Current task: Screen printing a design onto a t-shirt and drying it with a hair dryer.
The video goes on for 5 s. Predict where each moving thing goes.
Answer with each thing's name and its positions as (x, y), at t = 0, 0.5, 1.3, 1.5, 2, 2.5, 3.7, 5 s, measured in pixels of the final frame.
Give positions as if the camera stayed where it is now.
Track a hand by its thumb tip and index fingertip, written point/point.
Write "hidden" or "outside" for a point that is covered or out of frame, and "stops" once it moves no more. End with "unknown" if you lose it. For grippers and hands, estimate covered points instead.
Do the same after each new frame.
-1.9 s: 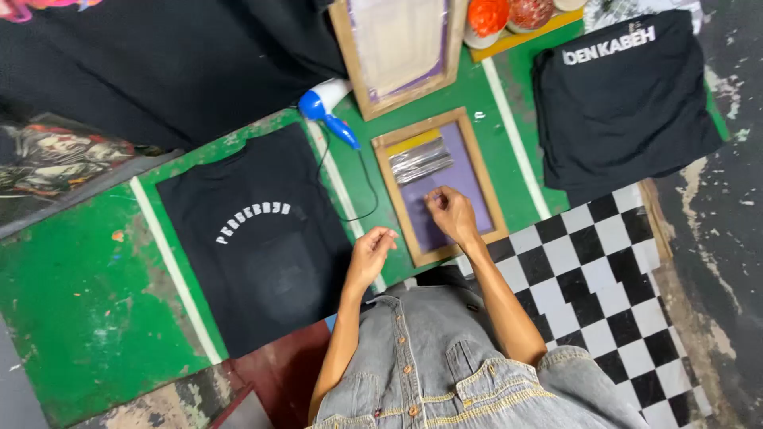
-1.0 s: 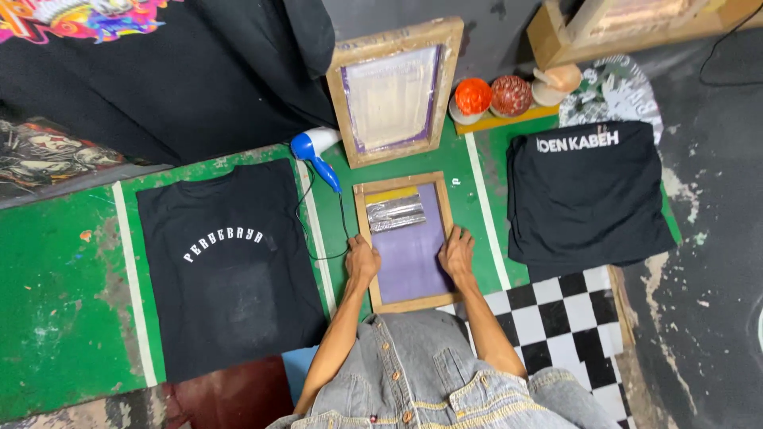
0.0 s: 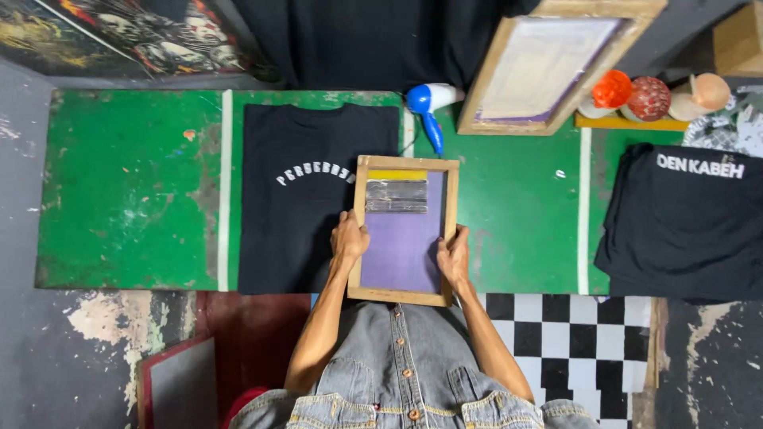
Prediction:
wooden screen printing frame with purple mesh: (403, 230) (309, 214) (304, 211) stops
squeegee with yellow blade: (397, 191) (299, 179) (302, 177) (302, 177) (301, 176) (305, 170) (302, 157) (307, 168)
left hand: (364, 228)/(353, 215) (276, 221)/(266, 209) (276, 218)/(265, 206) (281, 219)/(260, 188) (303, 185)/(307, 163) (308, 177)/(309, 159) (303, 163)/(310, 149) (312, 178)/(316, 165)
right hand: (440, 241)/(453, 230) (346, 220)/(359, 204) (340, 216)/(353, 202) (340, 214)/(355, 200) (339, 214)/(345, 193) (340, 209)/(345, 191) stops

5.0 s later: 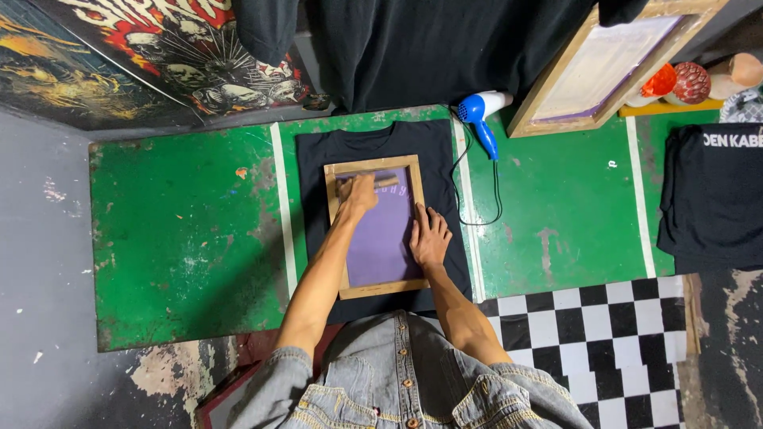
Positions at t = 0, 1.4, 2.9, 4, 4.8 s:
squeegee with yellow blade: (367, 185) (367, 184) (376, 240) (372, 227) (372, 196)
left hand: (373, 195)/(373, 181) (371, 193)/(367, 186) (377, 248)/(375, 229) (377, 243)/(375, 217) (377, 205)/(374, 199)

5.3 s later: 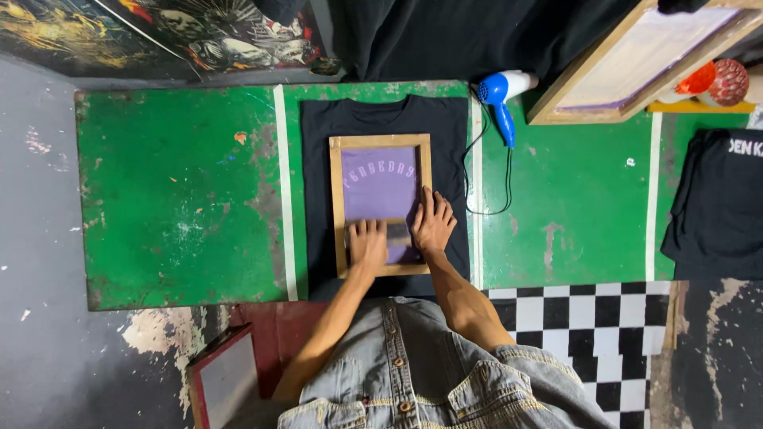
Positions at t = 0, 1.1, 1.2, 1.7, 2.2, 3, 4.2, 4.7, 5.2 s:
squeegee with yellow blade: (379, 234) (378, 186) (378, 211) (381, 238) (377, 156) (382, 216) (379, 215) (374, 155) (375, 157)
left hand: (383, 246)/(380, 222) (381, 194)/(381, 176) (380, 216)/(380, 201) (385, 246)/(382, 234) (378, 163)/(378, 157) (386, 225)/(382, 222) (376, 224)/(378, 218) (372, 160)/(380, 141) (372, 227)/(369, 197)

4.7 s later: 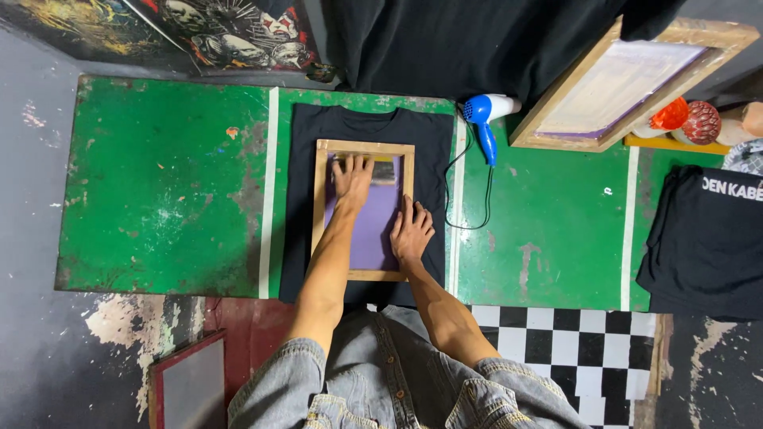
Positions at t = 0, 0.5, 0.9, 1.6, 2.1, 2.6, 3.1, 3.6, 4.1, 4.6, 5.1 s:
squeegee with yellow blade: (364, 170) (364, 172) (364, 172) (364, 172) (364, 172) (364, 172) (364, 172) (364, 172) (361, 176) (361, 170) (351, 255)
left hand: (361, 175)/(371, 159) (356, 240)/(355, 210) (368, 272)/(352, 249) (336, 278)/(335, 264) (332, 272)/(331, 261) (340, 279)/(339, 266) (348, 280)/(341, 268) (354, 255)/(349, 238) (348, 198)/(367, 166) (361, 187)/(366, 160) (353, 268)/(358, 247)
right hand: (399, 212)/(406, 194) (400, 210)/(409, 192) (379, 254)/(397, 229) (387, 292)/(390, 267) (377, 282)/(388, 257) (385, 285)/(393, 267) (392, 285)/(395, 270) (378, 288)/(394, 243) (389, 245)/(402, 224) stops

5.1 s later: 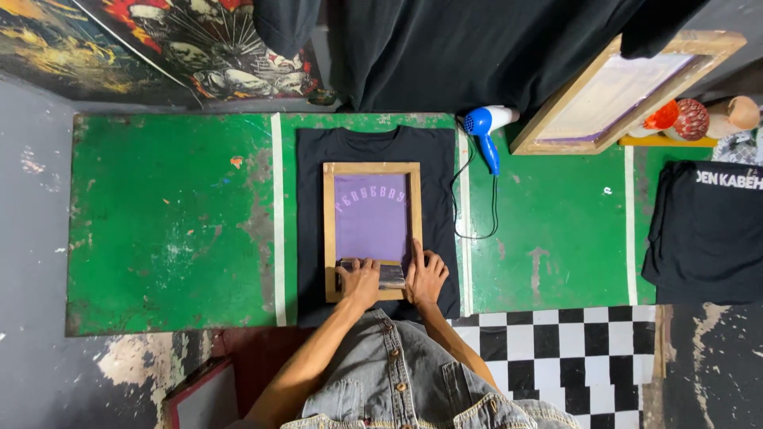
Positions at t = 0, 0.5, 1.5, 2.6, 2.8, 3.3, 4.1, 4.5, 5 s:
squeegee with yellow blade: (371, 274) (379, 178) (378, 208) (371, 215) (374, 180) (372, 276) (372, 195) (371, 276) (372, 212)
left hand: (372, 286)/(375, 264) (382, 187)/(384, 178) (377, 217)/(378, 211) (373, 222)/(375, 216) (373, 187)/(376, 178) (372, 282)/(375, 264) (371, 204)/(374, 184) (367, 283)/(372, 260) (371, 217)/(373, 211)

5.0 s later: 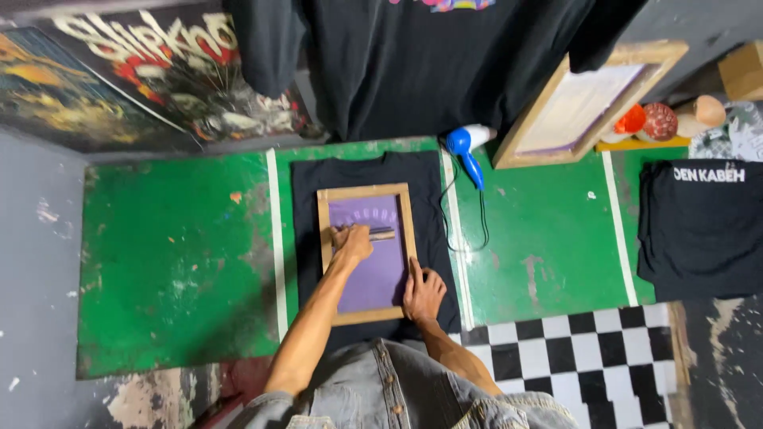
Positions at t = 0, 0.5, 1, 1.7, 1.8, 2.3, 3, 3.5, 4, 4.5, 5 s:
squeegee with yellow blade: (364, 235) (362, 217) (360, 218) (360, 218) (360, 218) (360, 218) (360, 218) (360, 218) (360, 218) (367, 212) (367, 204)
left hand: (364, 242)/(366, 236) (360, 245)/(365, 207) (377, 304)/(362, 286) (362, 315)/(361, 297) (361, 316)/(359, 297) (359, 311)/(358, 297) (353, 322)/(350, 307) (364, 325)/(351, 301) (346, 263)/(346, 238) (360, 237)/(374, 205) (367, 220)/(371, 196)
right hand: (409, 276)/(412, 257) (411, 275)/(414, 256) (411, 276)/(413, 257) (404, 316)/(406, 301) (403, 315)/(405, 301) (400, 311)/(410, 273) (396, 296)/(412, 257) (402, 254)/(414, 241) (406, 249)/(409, 240) (410, 248)/(411, 239) (414, 245)/(412, 234)

